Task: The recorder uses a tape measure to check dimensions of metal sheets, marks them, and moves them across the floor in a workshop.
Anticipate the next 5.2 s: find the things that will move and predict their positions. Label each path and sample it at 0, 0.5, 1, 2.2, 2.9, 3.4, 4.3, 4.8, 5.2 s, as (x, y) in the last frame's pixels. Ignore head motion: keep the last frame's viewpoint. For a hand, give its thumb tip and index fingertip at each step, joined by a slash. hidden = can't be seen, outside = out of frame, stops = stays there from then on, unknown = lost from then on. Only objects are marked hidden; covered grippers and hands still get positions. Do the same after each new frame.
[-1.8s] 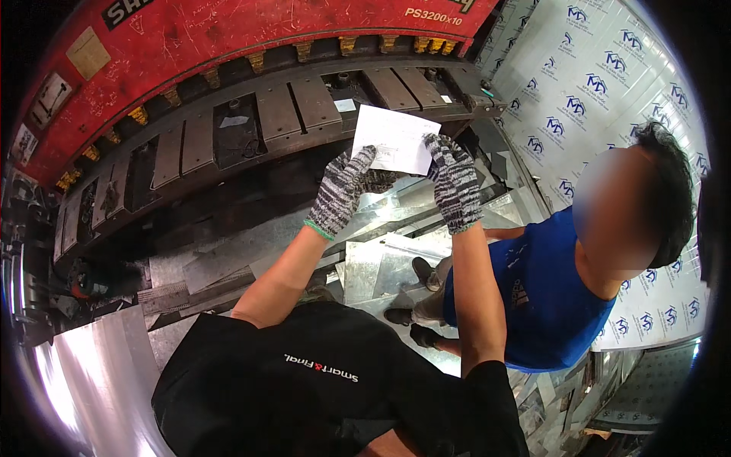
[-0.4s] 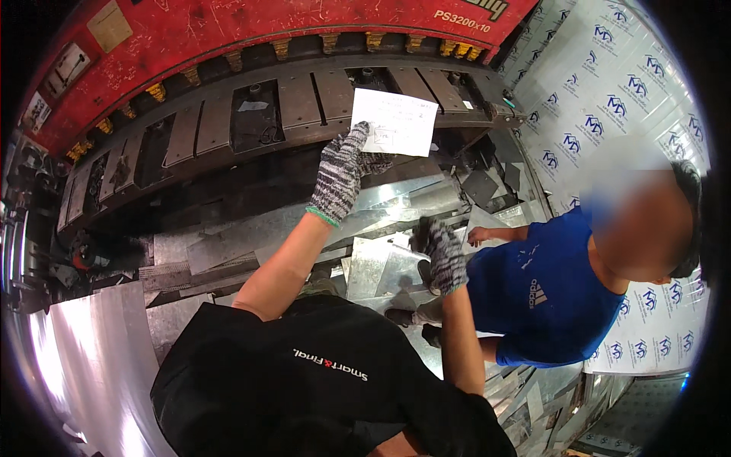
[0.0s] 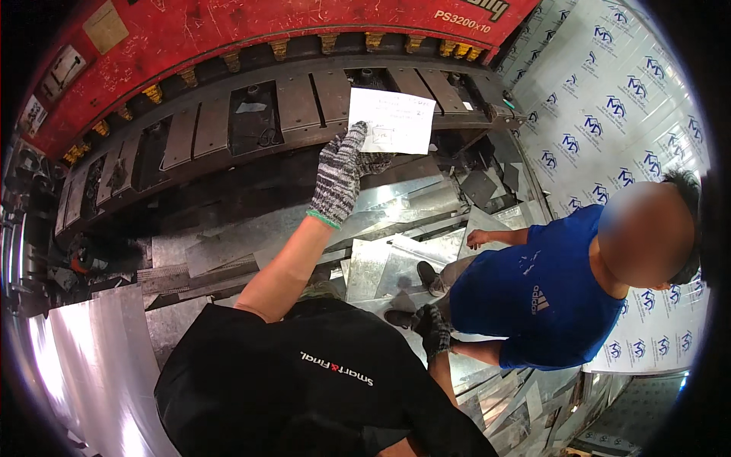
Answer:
white paper note: (391, 121) (389, 119) (364, 101) (382, 118) (342, 125) (316, 110) (281, 130) (311, 100) (313, 102)
left hand: (357, 127)/(372, 129) (354, 123)/(370, 123) (329, 100)/(346, 104) (358, 109)/(369, 114) (333, 123)/(340, 126) (311, 107)/(315, 111) (276, 117)/(274, 120) (329, 85)/(312, 83) (453, 101)/(451, 95)
right hand: (419, 318)/(424, 314) (399, 348)/(403, 345) (398, 338)/(398, 338) (374, 346)/(373, 351) (436, 297)/(430, 300) (438, 264)/(434, 268) (481, 148)/(483, 149) (500, 114)/(502, 110) (504, 112)/(507, 114)

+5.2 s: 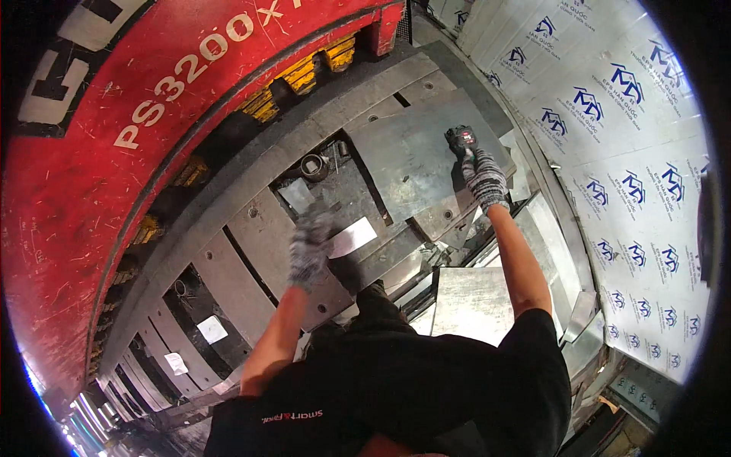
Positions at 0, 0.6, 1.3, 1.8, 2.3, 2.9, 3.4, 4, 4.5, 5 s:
black tape measure with green blade: (460, 139) (460, 135) (425, 214) (343, 302) (265, 366) (270, 355) (248, 375) (208, 358) (260, 362) (263, 364)
green marker: (461, 155) (468, 133) (446, 226) (362, 313) hidden hidden hidden hidden hidden hidden
dark grey rectangular metal sheet: (419, 155) (423, 156) (324, 259) (286, 293) (261, 317) (293, 281) (282, 293) (247, 283) (297, 277) (287, 291)
left hand: (331, 224)/(325, 202) (381, 189)/(385, 186) (297, 315)/(294, 295) (262, 326)/(259, 321) (284, 364)/(264, 337) (285, 350)/(276, 338) (244, 359)/(248, 346) (214, 343)/(199, 328) (265, 350)/(263, 339) (276, 358)/(272, 341)
right hand: (468, 157)/(474, 152) (456, 140)/(467, 122) (447, 196)/(432, 183) (366, 301)/(354, 285) (295, 349)/(277, 338) (366, 252)/(371, 243) (337, 241)/(334, 237) (333, 218)/(334, 225) (387, 240)/(374, 229) (324, 282)/(328, 274)

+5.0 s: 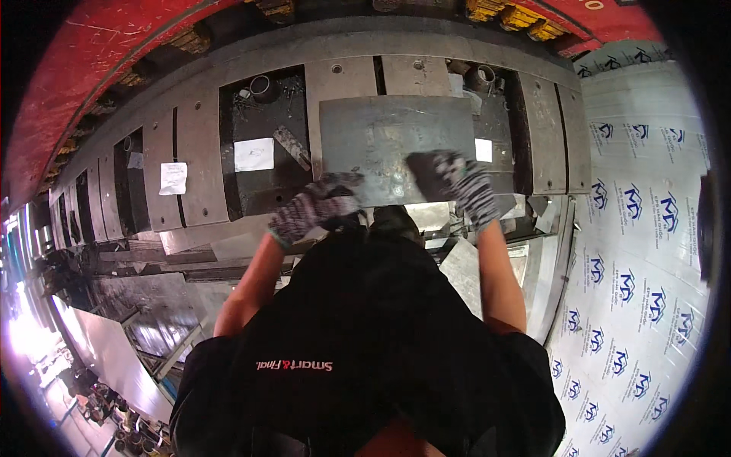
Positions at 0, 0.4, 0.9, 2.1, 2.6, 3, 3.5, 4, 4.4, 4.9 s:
black tape measure with green blade: (340, 208) (399, 180) (340, 124) (334, 114) (304, 118) (302, 122) (303, 121) stops
green marker: hidden (426, 174) hidden (485, 116) (488, 116) (489, 116) (492, 118) (501, 159) (484, 115) (485, 113)
left hand: (343, 213)/(348, 191) (410, 191)/(410, 167) (358, 123)/(351, 123) (352, 107)/(343, 104) (322, 112)/(312, 111) (318, 113)/(309, 111) stops
right hand: (440, 163)/(441, 160) (413, 175)/(401, 169) (466, 122)/(468, 115) (472, 111)/(475, 116) (475, 110)/(476, 117) (476, 111)/(477, 115) (479, 118)/(480, 117) (501, 135)/(497, 137) (476, 106)/(476, 111) (476, 109)/(476, 112)

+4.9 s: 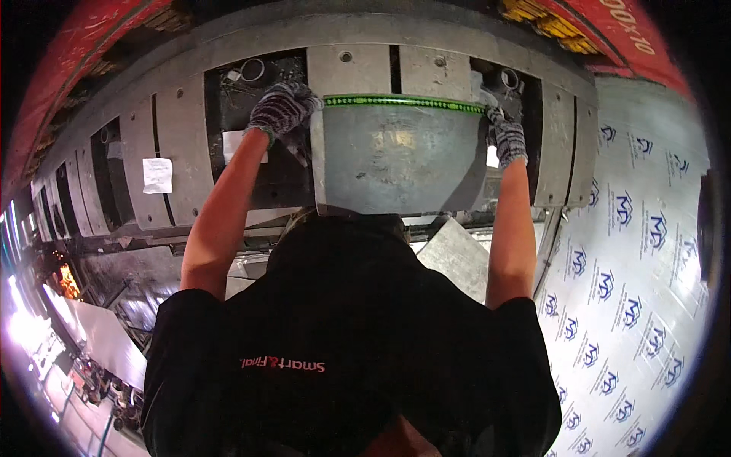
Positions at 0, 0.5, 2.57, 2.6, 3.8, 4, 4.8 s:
black tape measure with green blade: (299, 104) (301, 105) (368, 267) (368, 267) (361, 244) (350, 249) (308, 248)
green marker: (498, 114) (502, 160) (483, 140) (480, 138) (483, 124) (486, 124) hidden
left hand: (317, 100)/(308, 96) (319, 106)/(313, 100) (368, 259)/(366, 254) (370, 258)/(367, 253) (356, 233)/(360, 224) (334, 239)/(348, 228) (305, 246)/(308, 234)
right hand: (489, 109)/(488, 111) (506, 142)/(509, 134) (488, 130)/(479, 134) (487, 129)/(478, 133) (490, 112)/(475, 122) (491, 113)/(480, 121) (513, 140)/(514, 139)

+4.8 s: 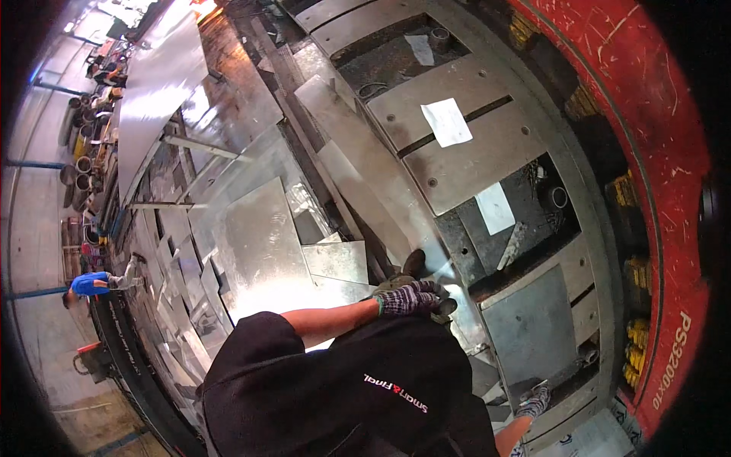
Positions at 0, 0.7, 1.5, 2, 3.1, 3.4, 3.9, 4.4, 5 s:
black tape measure with green blade: (432, 303) (456, 308) (430, 270) (431, 243) (436, 293) (474, 313) (436, 194) (438, 133) (435, 135)
green marker: hidden hidden outside outside (479, 428) (502, 412) (516, 300) (495, 242) (469, 140)
dark grey rectangular metal sheet: (531, 331) (522, 340) outside (428, 456) hidden hidden hidden hidden hidden
left hand: (437, 301)/(443, 296) (449, 326)/(457, 328) (475, 279)/(452, 278) (460, 266)/(455, 256) (451, 314)/(464, 305) (493, 330)/(503, 315) (454, 214)/(457, 170) (448, 148)/(441, 110) (444, 157)/(450, 131)
right hand: (547, 384)/(546, 383) (527, 381)/(529, 370) outside outside (475, 417)/(470, 413) (495, 409)/(508, 403) (515, 300)/(516, 292) (491, 251)/(497, 235) (467, 149)/(476, 132)

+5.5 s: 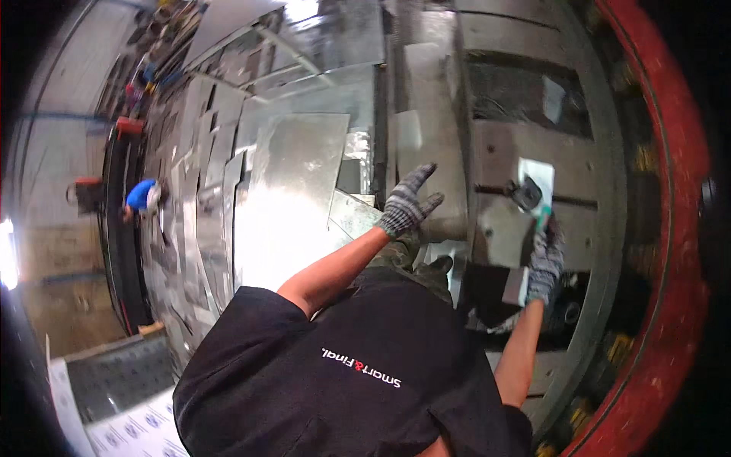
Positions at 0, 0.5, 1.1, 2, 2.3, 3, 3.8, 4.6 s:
left hand: (441, 199)/(431, 166) (327, 220)/(311, 218) (333, 229)/(332, 238) (285, 215)/(289, 224) (277, 217)/(284, 227) (218, 220)/(225, 227) (178, 177)/(181, 179) (173, 158)/(175, 160)
right hand: (541, 232)/(551, 220) (531, 121)/(533, 107) (328, 78)/(324, 78) (282, 85)/(286, 87) (261, 91)/(267, 92) (220, 105)/(226, 105) (201, 60)/(208, 49) (212, 52)/(221, 44)

